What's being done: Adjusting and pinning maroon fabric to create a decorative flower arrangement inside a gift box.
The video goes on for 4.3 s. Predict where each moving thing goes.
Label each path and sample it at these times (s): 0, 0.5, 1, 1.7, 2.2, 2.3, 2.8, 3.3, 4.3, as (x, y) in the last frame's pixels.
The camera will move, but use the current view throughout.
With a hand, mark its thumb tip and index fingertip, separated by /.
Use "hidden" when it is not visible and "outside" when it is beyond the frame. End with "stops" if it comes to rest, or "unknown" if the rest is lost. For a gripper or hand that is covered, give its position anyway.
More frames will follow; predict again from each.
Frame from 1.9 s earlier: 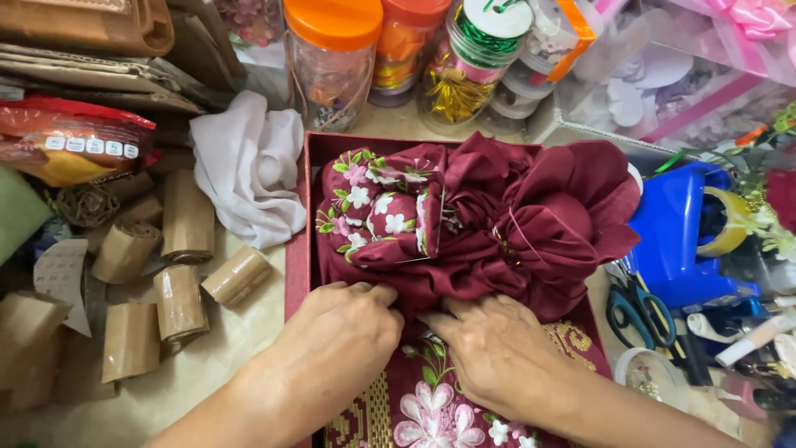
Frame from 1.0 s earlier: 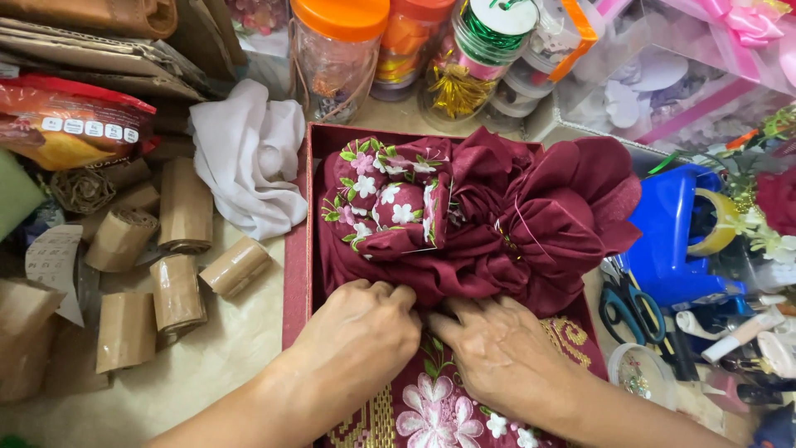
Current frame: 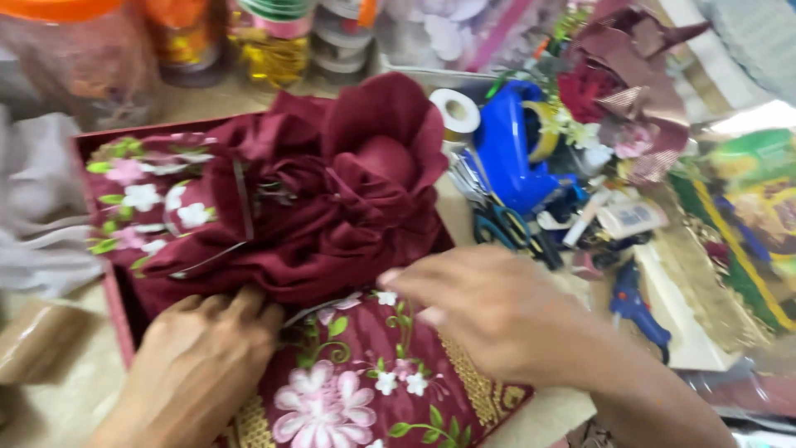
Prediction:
small straight pin: hidden hidden hidden hidden hidden hidden (526, 294) (525, 290) (378, 398)
left hand: (257, 334)/(263, 338) (248, 319)/(260, 316) (247, 324)/(260, 317) (250, 325)/(259, 319) (248, 327)/(259, 320) (247, 326)/(258, 320) (247, 324)/(259, 321) (245, 325)/(258, 319) (352, 412)/(351, 406)
right hand: (426, 314)/(388, 282) (544, 297)/(530, 293) (513, 299)/(532, 309) (521, 290)/(535, 297) (536, 294)/(533, 299) (535, 293)/(530, 298) (531, 295)/(527, 298) (532, 295)/(528, 294) (385, 416)/(405, 407)

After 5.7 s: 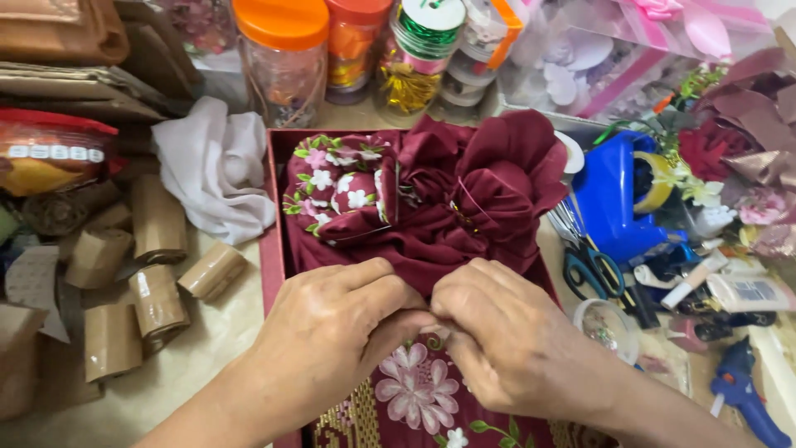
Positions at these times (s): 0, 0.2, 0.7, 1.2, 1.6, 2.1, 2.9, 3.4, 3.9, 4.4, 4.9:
small straight pin: hidden hidden (409, 291) (415, 302) (389, 302) (384, 293) hidden hidden hidden hidden hidden
left hand: (439, 319)/(405, 314) (428, 308)/(405, 309) (405, 297)/(394, 278) (354, 320)/(355, 333) (355, 332)/(350, 338) (365, 345)/(360, 345) (391, 360)/(359, 341) (400, 355)/(362, 334) stops
right hand: (441, 318)/(442, 323) (436, 318)/(435, 311) (425, 300)/(408, 276) (429, 291)/(425, 290) (404, 292)/(402, 295) (399, 289)/(393, 291) (387, 290)/(390, 289) (390, 286)/(390, 288) (387, 289)/(390, 294) (392, 281)/(393, 286) (391, 285)/(392, 287)

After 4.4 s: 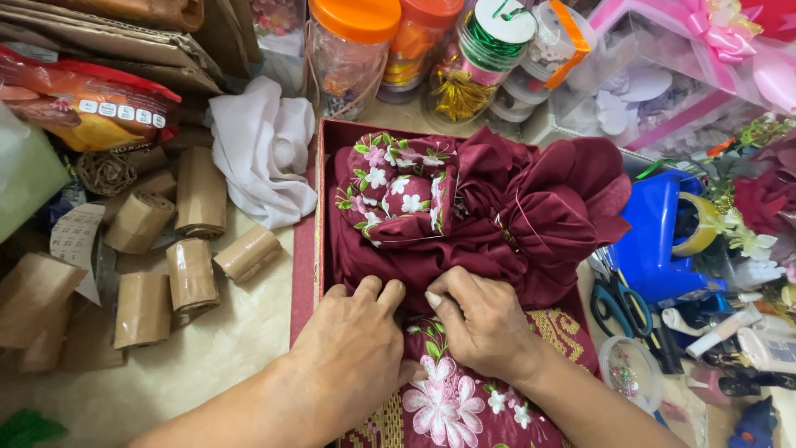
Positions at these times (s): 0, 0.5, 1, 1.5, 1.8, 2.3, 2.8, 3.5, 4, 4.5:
right hand: (435, 294)/(435, 298) (434, 297)/(434, 300) (426, 298)/(428, 299) (424, 302)/(423, 301) (425, 305)/(426, 305) (423, 314)/(423, 310) (435, 318)/(435, 321) (441, 342)/(429, 311) (416, 352)/(421, 314) (418, 351)/(424, 320)

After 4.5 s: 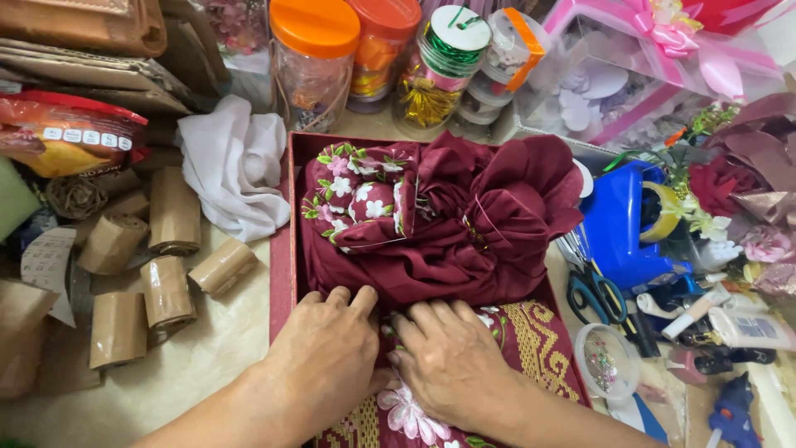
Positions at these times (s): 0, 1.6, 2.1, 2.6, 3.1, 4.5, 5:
folded embroidered maroon cloth: (435, 392) (457, 406) (457, 405) (455, 412) (447, 404) (447, 411) (451, 412)
right hand: (393, 352)/(397, 321) (406, 352)/(414, 351) (401, 356)/(412, 351) (400, 358)/(412, 357) (394, 356)/(398, 340) (503, 437)/(500, 363) (482, 416)/(480, 336)

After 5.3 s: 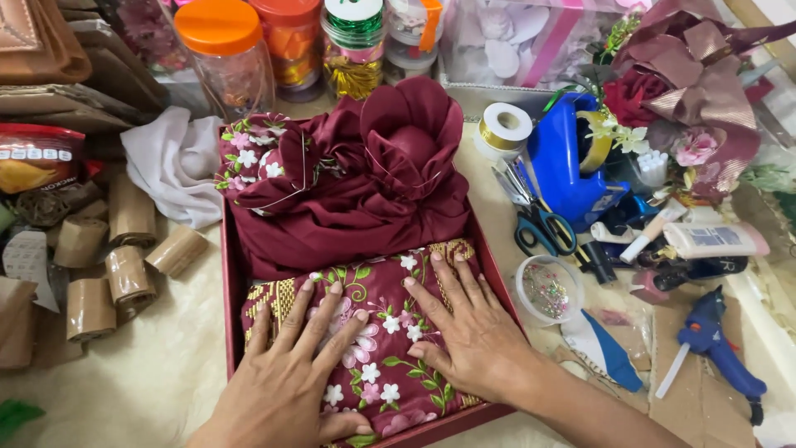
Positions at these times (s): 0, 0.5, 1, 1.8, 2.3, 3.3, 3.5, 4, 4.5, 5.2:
folded embroidered maroon cloth: (376, 342) (380, 335) (376, 341) (385, 326) (385, 326) (376, 330) (377, 327) (378, 330) (378, 320) (379, 317)
left hand: (371, 430)/(364, 316) (352, 407)/(344, 329) (500, 314)/(483, 275) (496, 323)/(478, 285) (486, 280)/(482, 262) (473, 272)/(471, 259) (472, 275)/(482, 249) (461, 303)/(479, 270) (496, 323)/(485, 283) (493, 324)/(482, 287)
right hand: (412, 344)/(409, 279) (526, 340)/(511, 293) (486, 392)/(484, 370) (500, 362)/(489, 361) (455, 359)/(485, 299) (444, 353)/(476, 287) (441, 350)/(475, 281) (467, 357)/(475, 301) (590, 324)/(590, 284) (594, 296)/(590, 274)

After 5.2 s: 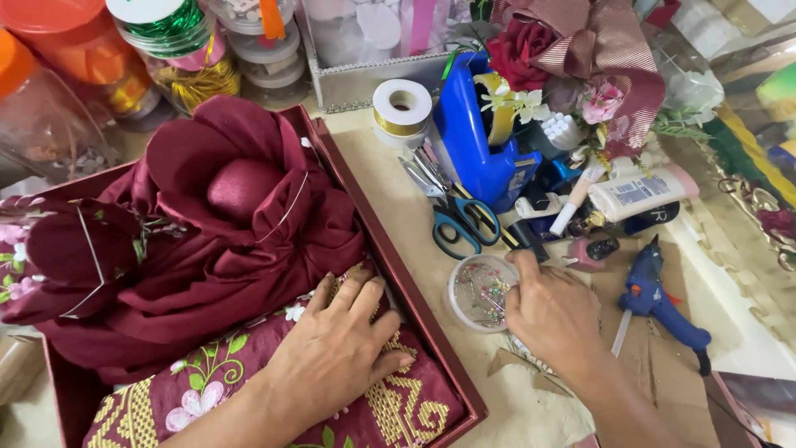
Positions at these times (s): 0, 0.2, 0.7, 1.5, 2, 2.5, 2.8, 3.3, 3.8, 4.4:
small straight pin: hidden hidden hidden hidden hidden (498, 275) (491, 280) (439, 310) (406, 284) hidden
left hand: (410, 361)/(391, 320) (409, 360)/(389, 317) (405, 362)/(391, 316) (409, 363)/(390, 317) (407, 364)/(391, 313) (406, 363)/(393, 310) (380, 316)/(370, 297) (380, 328)/(374, 318) (371, 337)/(376, 308) (372, 331)/(386, 295)
right hand: (524, 288)/(517, 263) (508, 293)/(511, 262) (405, 407)/(411, 361) (502, 290)/(501, 287) (519, 290)/(491, 274) (514, 275)/(510, 280) (502, 279)/(503, 285) (456, 306)/(453, 308) (423, 282)/(422, 286) (400, 275)/(402, 278)

